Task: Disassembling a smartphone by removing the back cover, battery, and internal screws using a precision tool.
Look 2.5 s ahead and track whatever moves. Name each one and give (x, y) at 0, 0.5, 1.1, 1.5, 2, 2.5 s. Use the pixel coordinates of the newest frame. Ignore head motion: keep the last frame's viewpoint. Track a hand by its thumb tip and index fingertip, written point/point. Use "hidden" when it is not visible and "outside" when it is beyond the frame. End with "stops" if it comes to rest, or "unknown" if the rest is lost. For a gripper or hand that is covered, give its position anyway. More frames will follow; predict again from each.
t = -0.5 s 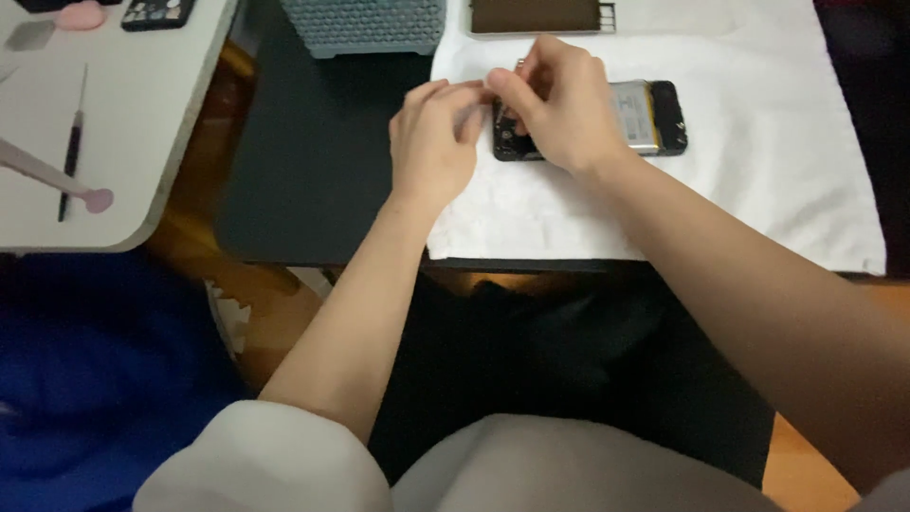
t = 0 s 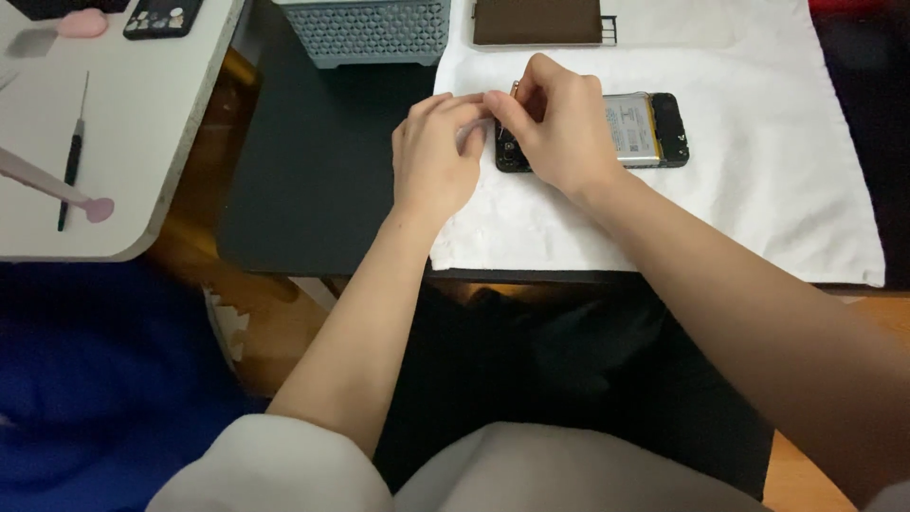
right hand: (489, 92)/(527, 113) (483, 97)/(520, 118) (492, 99)/(513, 121) (497, 98)/(516, 122) (491, 112)/(482, 112) (498, 114)/(488, 118)

